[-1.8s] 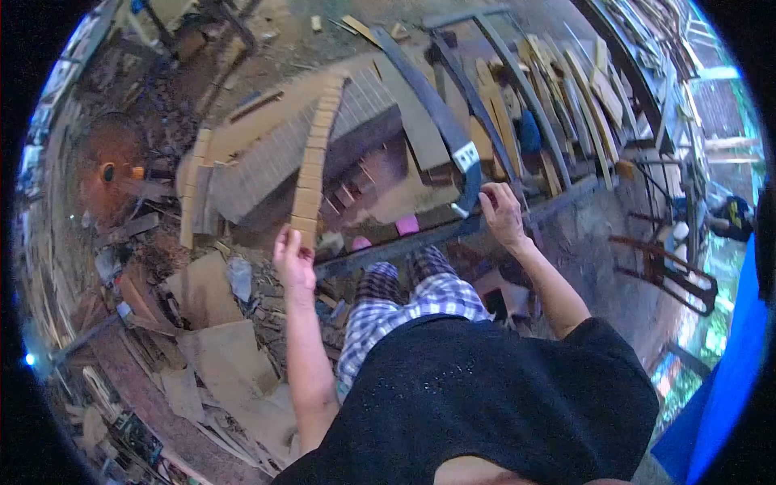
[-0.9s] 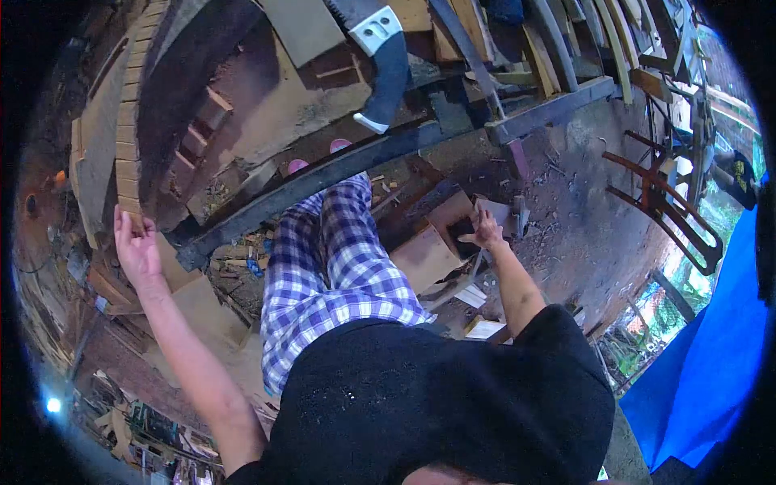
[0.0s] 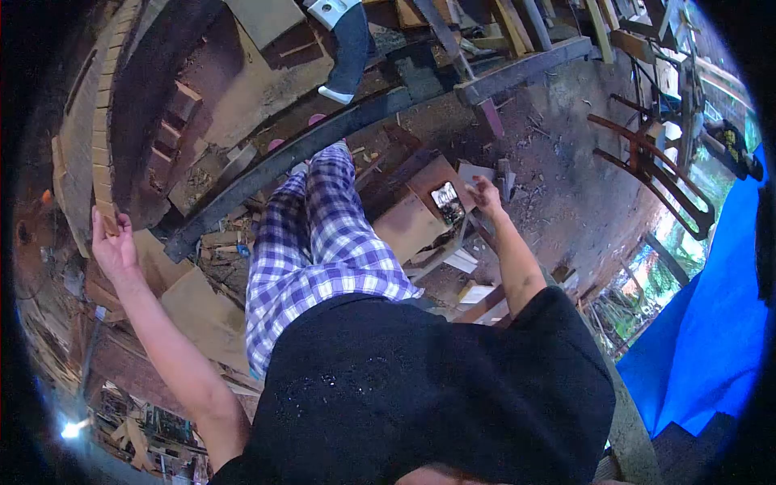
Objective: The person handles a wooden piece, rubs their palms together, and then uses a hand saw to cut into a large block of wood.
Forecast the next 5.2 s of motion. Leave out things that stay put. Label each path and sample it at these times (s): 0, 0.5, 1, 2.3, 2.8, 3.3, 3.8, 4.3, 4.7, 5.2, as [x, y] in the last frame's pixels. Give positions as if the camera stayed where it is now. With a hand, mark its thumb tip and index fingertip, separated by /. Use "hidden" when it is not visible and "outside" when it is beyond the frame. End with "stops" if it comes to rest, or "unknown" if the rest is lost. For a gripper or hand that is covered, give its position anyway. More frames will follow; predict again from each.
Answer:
notched light wooden strip: [103, 109] [112, 105] [102, 149] [117, 190] [121, 186] [124, 176] [123, 166] [123, 166] [95, 190] [49, 232]
left hand: [97, 215]/[97, 205] [112, 216]/[108, 207] [127, 250]/[125, 239] [156, 270]/[155, 258] [164, 267]/[165, 254] [169, 258]/[169, 245] [175, 255]/[175, 243] [167, 257]/[168, 248] [133, 294]/[135, 283] [89, 336]/[83, 317]
right hand: [465, 189]/[473, 175] [443, 196]/[443, 190] unknown

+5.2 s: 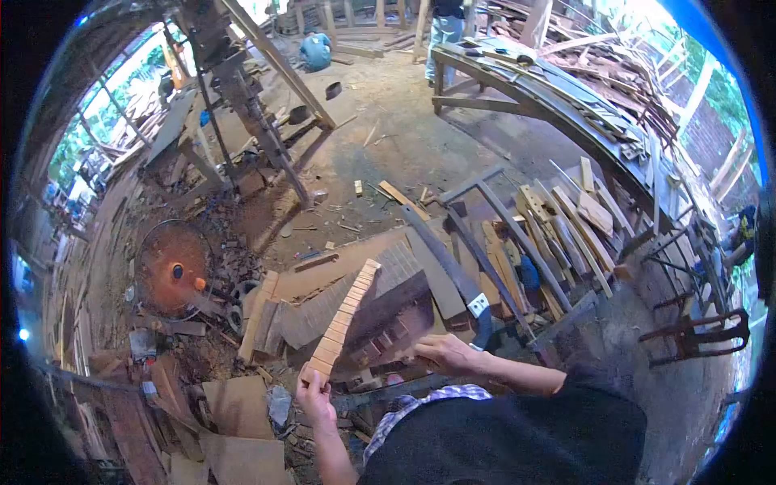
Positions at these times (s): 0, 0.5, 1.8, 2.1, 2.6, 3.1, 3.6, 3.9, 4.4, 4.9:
notched light wooden strip: [342, 319] [358, 308] [357, 308] [349, 298] stops
left hand: [313, 371]/[307, 364] [342, 359]/[331, 352] [324, 362]/[314, 358] [307, 345]/[299, 342] [381, 340]/[375, 332] [376, 354]/[368, 348] [377, 368]/[369, 359] [389, 370]/[381, 356] [349, 363]/[351, 352] [376, 357]/[369, 348]
right hand: [418, 360]/[421, 354] [400, 351]/[401, 345] [366, 353]/[365, 336] [403, 352]/[402, 349] [385, 341]/[386, 342] [382, 356]/[380, 355] [382, 361]/[382, 359] [380, 353]/[380, 354] [390, 349]/[387, 354] [390, 365]/[389, 355]

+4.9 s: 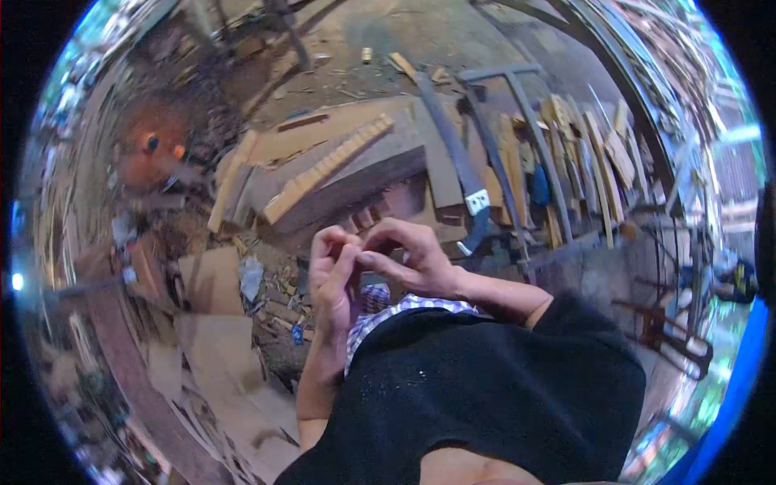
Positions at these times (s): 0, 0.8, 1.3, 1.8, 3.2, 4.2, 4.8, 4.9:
left hand: [348, 246]/[341, 232] [483, 242]/[488, 220] [484, 262]/[496, 237] [430, 241]/[436, 198] [354, 264]/[335, 230] [414, 274]/[401, 246] [163, 412]/[229, 378] unknown
right hand: [366, 260]/[366, 246] [497, 238]/[490, 235] [498, 261]/[497, 254] [451, 213]/[452, 209] [365, 234]/[360, 234] [403, 222]/[399, 224] [369, 235]/[371, 239] [362, 236]/[364, 240]

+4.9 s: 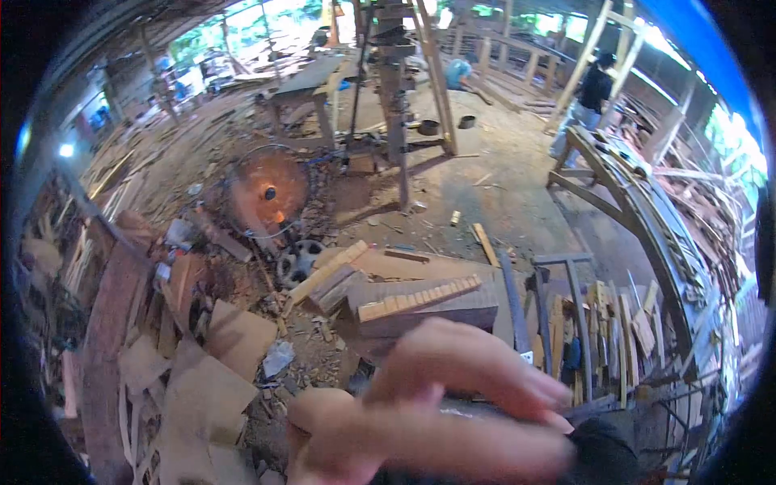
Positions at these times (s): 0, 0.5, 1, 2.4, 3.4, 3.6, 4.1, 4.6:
hand saw with black and white handle: [515, 318] [515, 318] [515, 318] [515, 318] [518, 321] [517, 317] [498, 293] [466, 299]
left hand: [247, 484]/[493, 448] [149, 459]/outside unknown
right hand: [460, 346]/[459, 350] [485, 344]/[484, 347] unknown

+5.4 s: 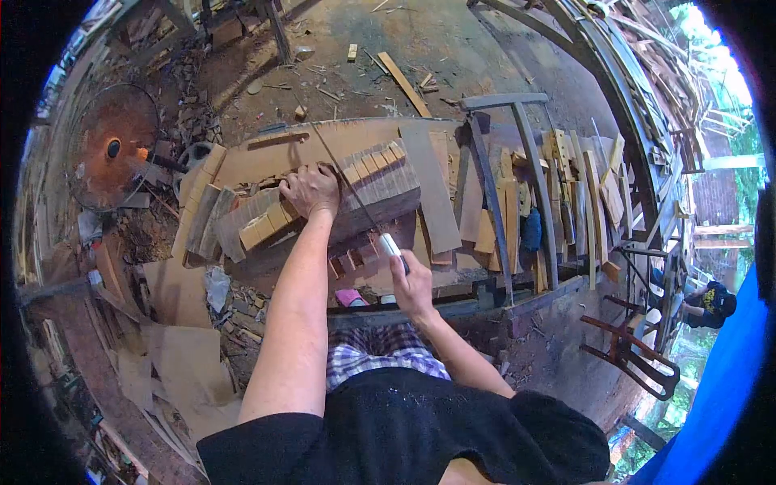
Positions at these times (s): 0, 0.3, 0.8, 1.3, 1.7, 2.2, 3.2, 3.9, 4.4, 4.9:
hand saw with black and white handle: [358, 198] [355, 195] [350, 188] [353, 195] [348, 182] [357, 196] [369, 219] [371, 213] [406, 240] [374, 201]
left hand: [319, 166]/[314, 172] [319, 167]/[314, 171] [320, 167]/[315, 171] [319, 167]/[313, 170] [317, 170]/[311, 173] [316, 172]/[312, 174] [319, 168]/[312, 173] [312, 165]/[307, 175] [321, 169]/[315, 159] [334, 162]/[327, 161]
right hand: [395, 261]/[398, 259] [392, 263]/[394, 265] [386, 252]/[389, 250] [390, 264]/[395, 259] [390, 256]/[396, 258] [394, 269]/[402, 265] [403, 285]/[406, 281] [411, 282]/[414, 281] [442, 300]/[436, 296] [414, 279]/[412, 287]

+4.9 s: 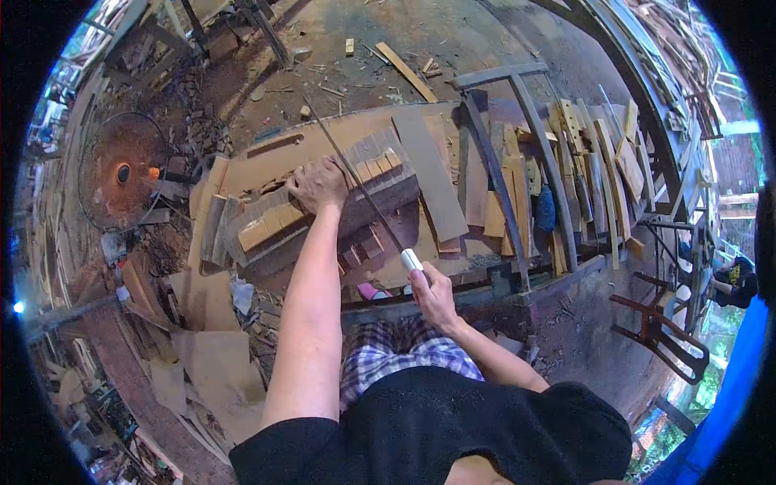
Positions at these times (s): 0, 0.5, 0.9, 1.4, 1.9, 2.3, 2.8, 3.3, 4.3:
hand saw with black and white handle: [366, 194] [366, 210] [361, 202] [348, 174] [339, 161] [338, 161] [351, 177] [363, 205] [341, 162]
right hand: [411, 271]/[413, 279] [401, 286]/[407, 280] [399, 287]/[407, 283] [386, 244]/[397, 248] [377, 236]/[389, 240] [377, 235]/[387, 239] [386, 245]/[394, 246] [399, 281]/[407, 273] [374, 249]/[381, 245]

